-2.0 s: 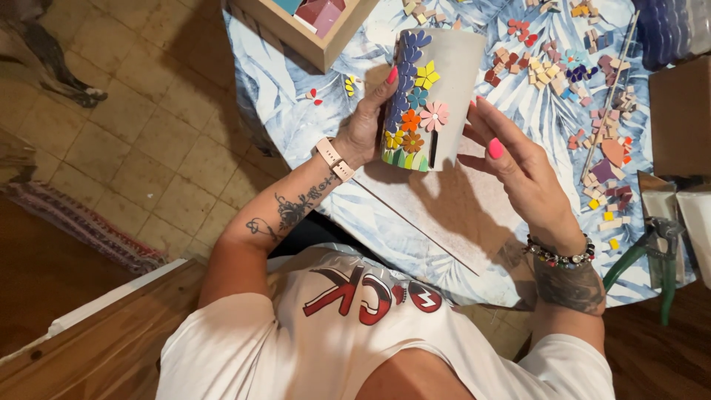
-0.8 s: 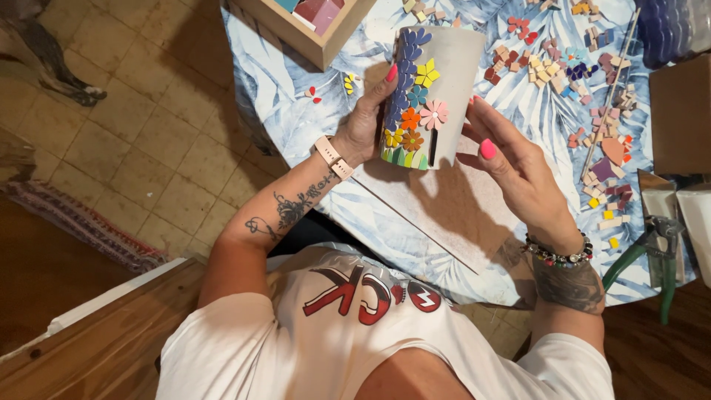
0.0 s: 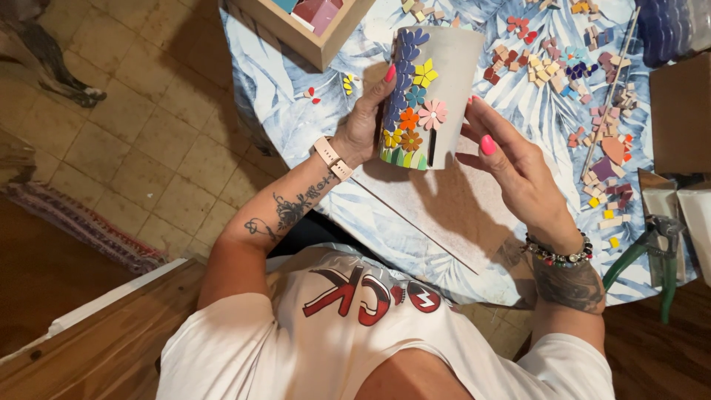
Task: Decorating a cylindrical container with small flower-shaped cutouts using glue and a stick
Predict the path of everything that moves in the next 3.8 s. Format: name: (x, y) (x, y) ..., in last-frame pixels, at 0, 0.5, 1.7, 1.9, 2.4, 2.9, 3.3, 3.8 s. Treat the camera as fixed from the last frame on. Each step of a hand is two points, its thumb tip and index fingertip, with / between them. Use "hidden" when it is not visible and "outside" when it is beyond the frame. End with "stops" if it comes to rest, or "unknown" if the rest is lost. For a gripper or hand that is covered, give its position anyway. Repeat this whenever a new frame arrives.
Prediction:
cylindrical container with flower mosaic: (429, 99) (431, 105) (412, 94) (411, 75) (411, 35) (403, 36) (403, 38) (412, 37)
left hand: (392, 79)/(421, 71) (394, 78)/(417, 73) (378, 63)/(416, 72) (381, 39)/(417, 53) (325, 116)/(351, 125) (301, 138)/(321, 136) (314, 138)/(329, 137) (317, 133)/(334, 135)
right hand: (485, 143)/(474, 100) (539, 63)/(524, 80) (425, 170)/(477, 7) (427, 140)/outside (427, 102)/outside (415, 96)/outside (412, 102)/outside (425, 102)/outside

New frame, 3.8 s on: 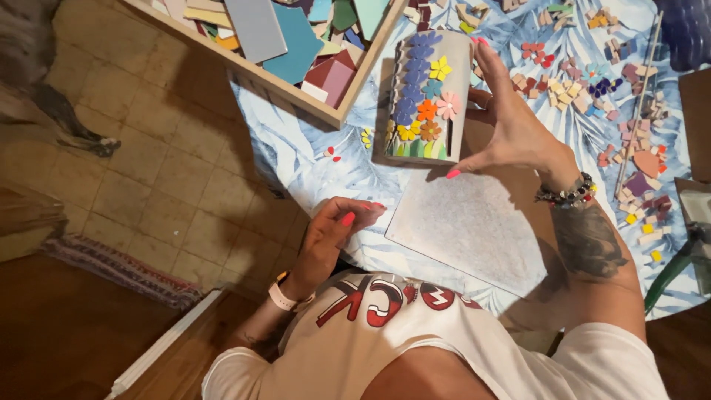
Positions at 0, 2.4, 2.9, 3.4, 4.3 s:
right hand: (453, 169)/(482, 42) (602, 58)/(598, 57) (574, 26)/(576, 21) (600, 48)/(599, 42) (652, 41)/(656, 33)

